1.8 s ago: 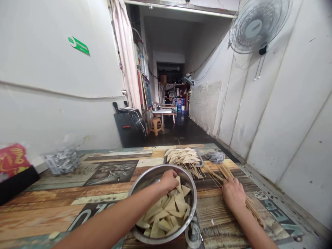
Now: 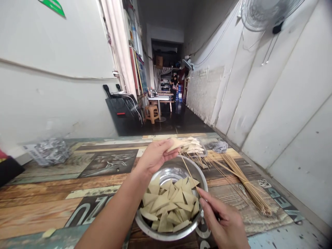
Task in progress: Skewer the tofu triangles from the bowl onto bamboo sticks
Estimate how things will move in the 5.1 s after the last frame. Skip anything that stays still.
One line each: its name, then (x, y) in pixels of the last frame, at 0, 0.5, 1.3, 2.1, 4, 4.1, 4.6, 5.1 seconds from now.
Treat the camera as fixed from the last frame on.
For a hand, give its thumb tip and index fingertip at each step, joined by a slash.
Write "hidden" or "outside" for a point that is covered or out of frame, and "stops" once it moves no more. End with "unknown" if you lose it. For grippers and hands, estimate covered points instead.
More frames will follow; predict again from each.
bamboo skewer: (191, 177) (191, 176) (185, 171) (187, 171) (217, 183) (212, 190) (194, 186) (192, 186)
tofu triangle: (175, 145) (177, 145) (177, 146) (180, 149) (210, 170) (205, 175) (190, 177) (188, 177)
tofu triangle: hidden hidden hidden hidden (194, 182) (185, 164) (174, 150) (175, 151)
left hand: (174, 142)/(177, 142) (176, 144)/(179, 145) (174, 142)/(177, 141) (177, 145)/(181, 144) (192, 187)/(190, 186) (187, 169)/(186, 168) (173, 151)/(174, 149) (173, 152)/(174, 150)
right hand: (202, 204)/(196, 190) (201, 201)/(194, 189) (194, 196)/(188, 182) (193, 191)/(189, 180) (229, 207)/(219, 201) (224, 214)/(214, 205) (208, 215)/(199, 202) (207, 215)/(198, 202)

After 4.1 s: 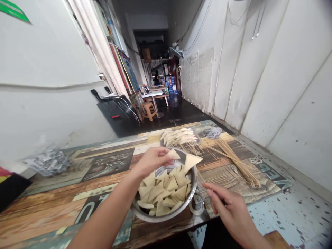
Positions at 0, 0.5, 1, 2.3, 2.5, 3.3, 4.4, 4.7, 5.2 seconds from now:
bamboo skewer: (199, 173) (183, 173) (180, 173) (172, 173) (171, 172) (168, 169) (206, 158) (210, 159) (192, 163)
tofu triangle: (191, 161) (178, 165) (177, 166) (167, 164) (166, 163) (164, 159) (201, 149) (206, 150) (187, 155)
tofu triangle: (173, 154) (161, 143) (162, 144) (156, 144) (157, 145) (157, 146) (195, 138) (200, 138) (181, 144)
tofu triangle: hidden hidden hidden hidden hidden hidden hidden (184, 162) (164, 151)
left hand: (174, 159)/(174, 158) (160, 144)/(162, 141) (160, 144)/(162, 142) (154, 143)/(155, 141) (154, 144)/(155, 141) (154, 145)/(155, 143) (184, 162)/(181, 163) (182, 168)/(183, 167) (161, 152)/(165, 148)
right hand: (208, 192)/(201, 186) (195, 195)/(188, 185) (194, 195)/(187, 186) (184, 195)/(176, 184) (182, 193)/(175, 183) (179, 190)/(172, 180) (216, 179)/(209, 171) (221, 182)/(213, 173) (203, 183)/(195, 177)

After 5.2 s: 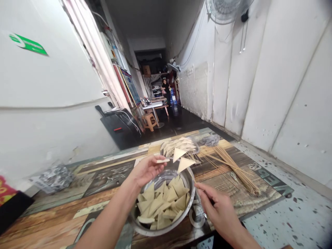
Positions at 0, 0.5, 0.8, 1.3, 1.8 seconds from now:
bamboo skewer: (189, 172) (171, 174) (172, 175) (172, 179) (175, 176)
tofu triangle: (184, 164) (168, 163) (169, 164) (168, 172) (171, 169)
tofu triangle: (178, 154) (159, 155) (159, 155) (160, 158) (163, 160)
tofu triangle: (162, 161) (160, 174) (161, 175) (155, 167) hidden
left hand: (160, 162)/(163, 158) (166, 160)/(167, 162) (168, 162)/(169, 164) (157, 154)/(159, 157) unknown
right hand: (199, 192)/(193, 186) (180, 191)/(172, 185) (179, 190)/(171, 184) (181, 192)/(173, 188) (183, 191)/(175, 186)

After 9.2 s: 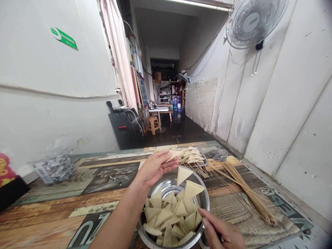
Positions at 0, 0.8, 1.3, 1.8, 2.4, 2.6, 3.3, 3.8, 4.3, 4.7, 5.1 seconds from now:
bamboo skewer: (195, 196) (194, 194) (193, 193) (191, 192) (190, 182) (189, 178) (190, 179) (185, 184) (186, 190) (185, 189) (187, 187)
tofu triangle: (192, 189) (192, 188) (190, 187) (188, 186) (189, 175) (188, 171) (188, 171) (183, 178) (183, 184) (183, 182) (185, 180)
tofu triangle: (183, 174) (183, 174) (182, 172) (180, 171) (183, 161) (180, 158) (180, 154) (178, 165) (175, 172) (175, 169) (177, 168)
tofu triangle: (175, 154) (175, 155) (176, 156) (174, 158) (178, 150) (177, 146) (178, 142) (172, 150) (170, 156) (172, 157) (175, 156)
left hand: (173, 155)/(174, 153) (174, 156)/(176, 153) (175, 156)/(179, 155) (173, 154)/(176, 154) (182, 159)/(187, 161) (187, 165)/(188, 166) (184, 161)/(187, 164) (180, 159)/(184, 161) (168, 152)/(171, 152) (171, 154)/(174, 153) (173, 153)/(177, 154)
right hand: (206, 224)/(198, 212) (204, 222)/(198, 211) (204, 220)/(196, 208) (202, 218)/(194, 206) (199, 205)/(193, 194) (195, 199)/(189, 189) (194, 196)/(188, 187) (192, 201)/(185, 192) (193, 211)/(185, 200) (192, 208)/(185, 198) (194, 205)/(187, 195)

